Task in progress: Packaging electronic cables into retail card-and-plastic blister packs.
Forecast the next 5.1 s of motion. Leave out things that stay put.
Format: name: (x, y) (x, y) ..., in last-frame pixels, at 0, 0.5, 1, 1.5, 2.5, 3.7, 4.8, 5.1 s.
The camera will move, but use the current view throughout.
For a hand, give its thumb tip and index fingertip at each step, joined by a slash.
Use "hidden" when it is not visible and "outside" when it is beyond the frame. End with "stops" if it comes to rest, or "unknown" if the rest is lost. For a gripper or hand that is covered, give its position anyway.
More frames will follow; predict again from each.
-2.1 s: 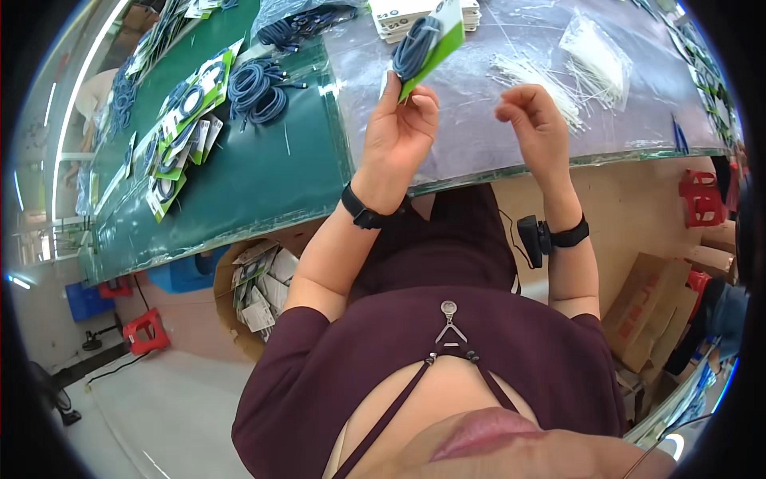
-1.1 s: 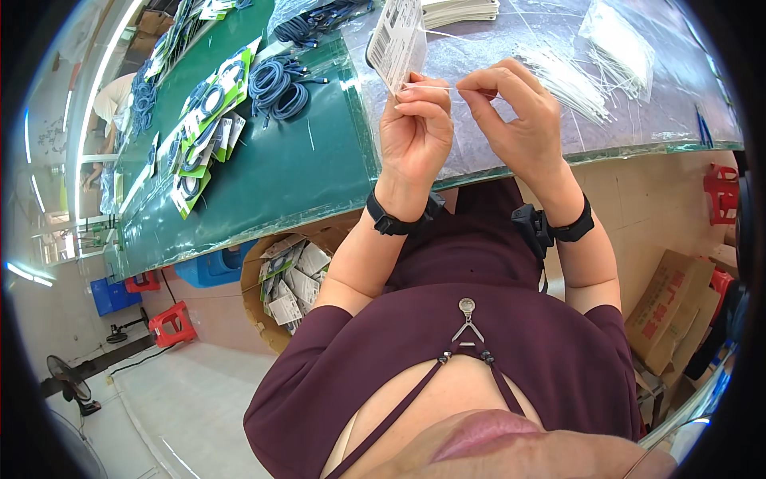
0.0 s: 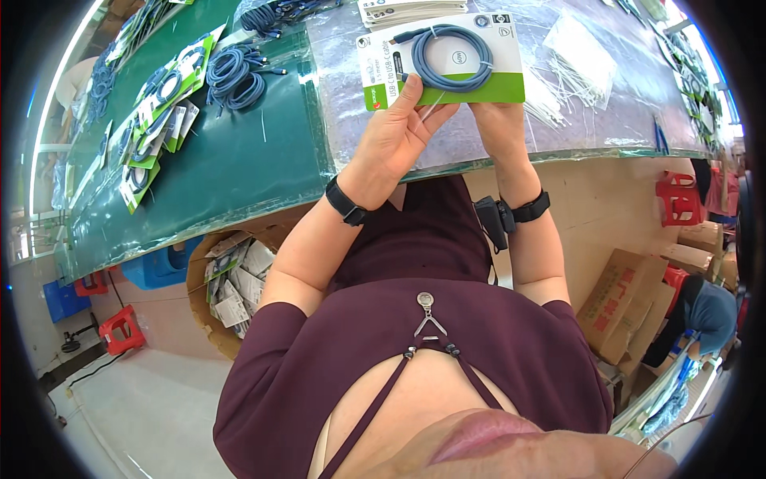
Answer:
green and white card with coiled blue cable: (440, 61) (430, 64) (433, 72) (425, 64) (485, 157) (488, 177) (423, 51) (422, 65)
white zip tie: (431, 108) (432, 113) (433, 119) (434, 126) hidden hidden (499, 133) (450, 105)
left hand: (410, 74)/(424, 66) (417, 83)/(410, 62) (417, 94)/(412, 65) (407, 83)/(408, 69) (447, 140)/(463, 121) (456, 163)/(475, 144) (411, 89)/(408, 60) (410, 100)/(405, 71)
right hand: (460, 81)/(461, 61) (484, 67)/(525, 33) (475, 112)/(471, 31) (455, 115)/(446, 87) (455, 134)/(468, 108) (478, 144)/(461, 121) (484, 133)/(492, 118) (465, 101)/(469, 98)

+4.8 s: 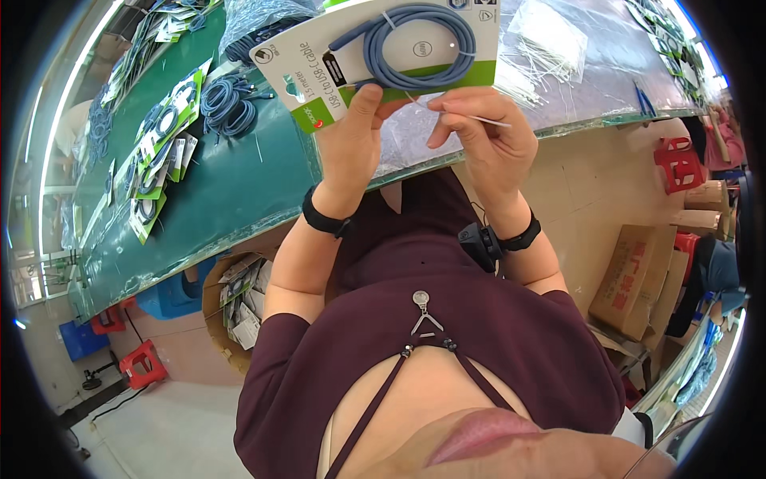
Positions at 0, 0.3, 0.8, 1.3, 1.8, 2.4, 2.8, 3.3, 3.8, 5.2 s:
green and white card with coiled blue cable: (383, 55) (386, 68) (367, 61) (354, 66) (352, 67) (354, 73) (351, 69) (351, 68) (351, 68) (359, 70)
white zip tie: (461, 114) (414, 98) (404, 85) (390, 82) (388, 80) (389, 82) (386, 82) (387, 82) (386, 81) (393, 82)
left hand: (378, 90)/(372, 66) (380, 101)/(372, 76) (362, 86)/(363, 66) (352, 86)/(347, 63) (359, 86)/(341, 61) (365, 94)/(337, 75) (359, 91)/(333, 70) (356, 91)/(332, 64) (360, 90)/(332, 65) (368, 95)/(334, 70)
right hand: (447, 116)/(451, 101) (428, 92)/(429, 88) (421, 84)/(424, 76) (413, 88)/(408, 79) (411, 92)/(409, 86) (414, 96)/(410, 88) (412, 98)/(408, 92) (411, 95)/(409, 88) (409, 95)/(407, 88) (416, 94)/(417, 91)

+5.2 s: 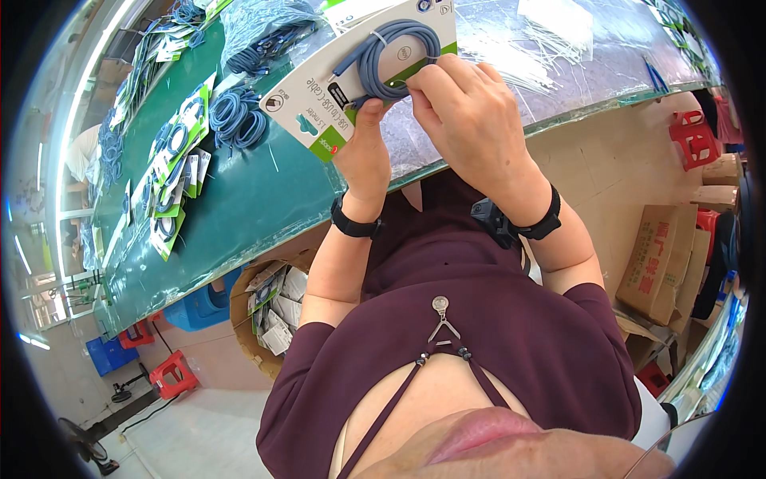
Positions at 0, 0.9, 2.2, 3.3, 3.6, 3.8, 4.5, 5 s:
green and white card with coiled blue cable: (364, 72) (357, 66) (359, 76) (385, 105) (448, 142) (451, 144) (420, 136) (424, 140)
left hand: (377, 97)/(338, 74) (357, 90)/(341, 67) (371, 96)/(340, 75) (386, 115)/(355, 98) (406, 136)/(389, 120) (413, 137)/(411, 131) (407, 141)/(389, 125) (405, 137)/(393, 129)
right hand: (426, 92)/(427, 88) (420, 89)/(422, 85) (418, 95)/(418, 91) (420, 102)/(426, 91) (430, 120)/(434, 91) (431, 133)/(428, 94) (424, 118)/(418, 95) (424, 119)/(421, 94)

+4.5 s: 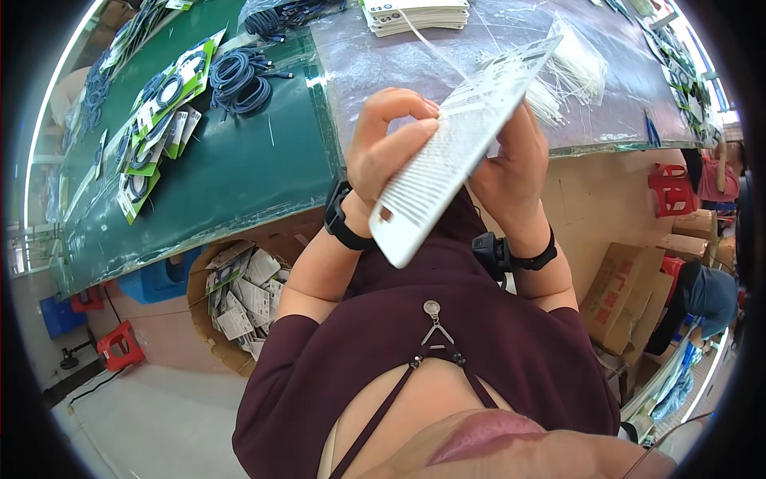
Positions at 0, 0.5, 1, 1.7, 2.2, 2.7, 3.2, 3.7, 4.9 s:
green and white card with coiled blue cable: (461, 141) (463, 146) (469, 140) (436, 88) (437, 81) (434, 99) (427, 98) (432, 106) (450, 105)
white zip tie: hidden hidden hidden (441, 128) (448, 112) hidden hidden hidden (439, 117)
left hand: (442, 143)/(437, 123) (438, 138)/(439, 127) (433, 131)/(440, 125) (401, 103)/(423, 93) (441, 110)/(443, 98) (447, 121)/(447, 107) (434, 122)/(440, 112) (442, 127)/(435, 105) (447, 121)/(447, 111)
right hand: (465, 125)/(472, 101) (466, 126)/(474, 101) (463, 110)/(480, 83) (455, 96)/(457, 72) (468, 95)/(492, 69) (475, 101)/(508, 77) (454, 135)/(456, 116) (462, 148)/(458, 140) (474, 112)/(493, 85)

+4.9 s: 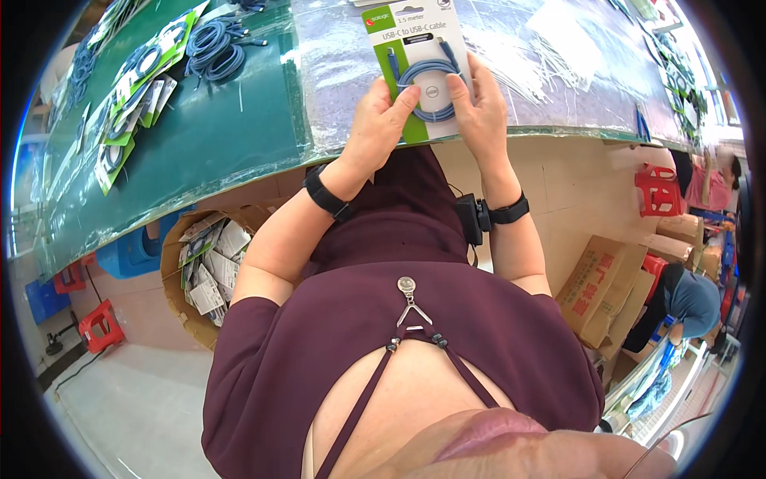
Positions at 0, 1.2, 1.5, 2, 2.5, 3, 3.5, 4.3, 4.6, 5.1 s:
green and white card with coiled blue cable: (421, 72) (363, 65) (374, 68) (405, 55) (397, 45) (381, 40) (384, 38) (404, 39) (418, 32) (487, 137)
white zip tie: (409, 84) (341, 80) (352, 79) (382, 64) hidden hidden hidden (379, 47) (398, 58) hidden
white zip tie: hidden hidden (502, 74) (516, 92) (427, 71) (404, 72) (405, 71) (464, 78) (437, 81) hidden
left hand: (417, 88)/(420, 79) (362, 98)/(362, 79) (370, 98)/(371, 82) (396, 81)/(408, 65) (377, 63)/(406, 60) (374, 68)/(386, 59) (376, 71)/(388, 61) (408, 64)/(407, 39) (422, 81)/(411, 51) (433, 104)/(431, 78)
right hand: (447, 79)/(469, 54) (497, 72)/(503, 70) (503, 78)/(507, 77) (520, 65)/(513, 59) (453, 83)/(452, 74) (434, 81)/(433, 73) (436, 81)/(435, 73) (486, 78)/(487, 64) (456, 104)/(449, 92) (500, 135)/(478, 102)

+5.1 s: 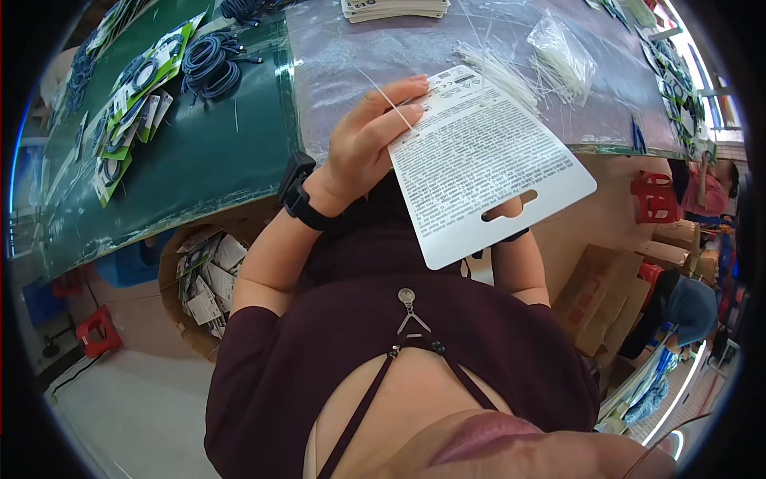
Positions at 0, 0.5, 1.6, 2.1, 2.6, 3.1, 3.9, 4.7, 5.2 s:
green and white card with coiled blue cable: (479, 162) (486, 175) (407, 54) (414, 58) (422, 57) (408, 52) (416, 76) (411, 67) (344, 59)
white zip tie: hidden hidden (378, 69) (390, 85) (395, 86) (387, 75) (384, 72) (388, 68) (321, 62)
white zip tie: hidden hidden (433, 90) (424, 94) (422, 96) (423, 95) (424, 112) (418, 98) (356, 88)
left hand: (425, 131)/(423, 108) (423, 134)/(429, 115) (411, 94)/(392, 66) (411, 102)/(390, 88) (411, 105)/(392, 87) (407, 100)/(384, 89) (412, 105)/(405, 71) (405, 88)/(410, 68) (331, 76)/(333, 62)
right hand: (492, 157)/(471, 122) (507, 161)/(474, 139) (453, 104)/(456, 98) (441, 106)/(442, 100) (438, 107)/(439, 101) (437, 103)/(440, 97) (432, 97)/(435, 69) (435, 90)/(443, 77) (433, 95)/(429, 90)

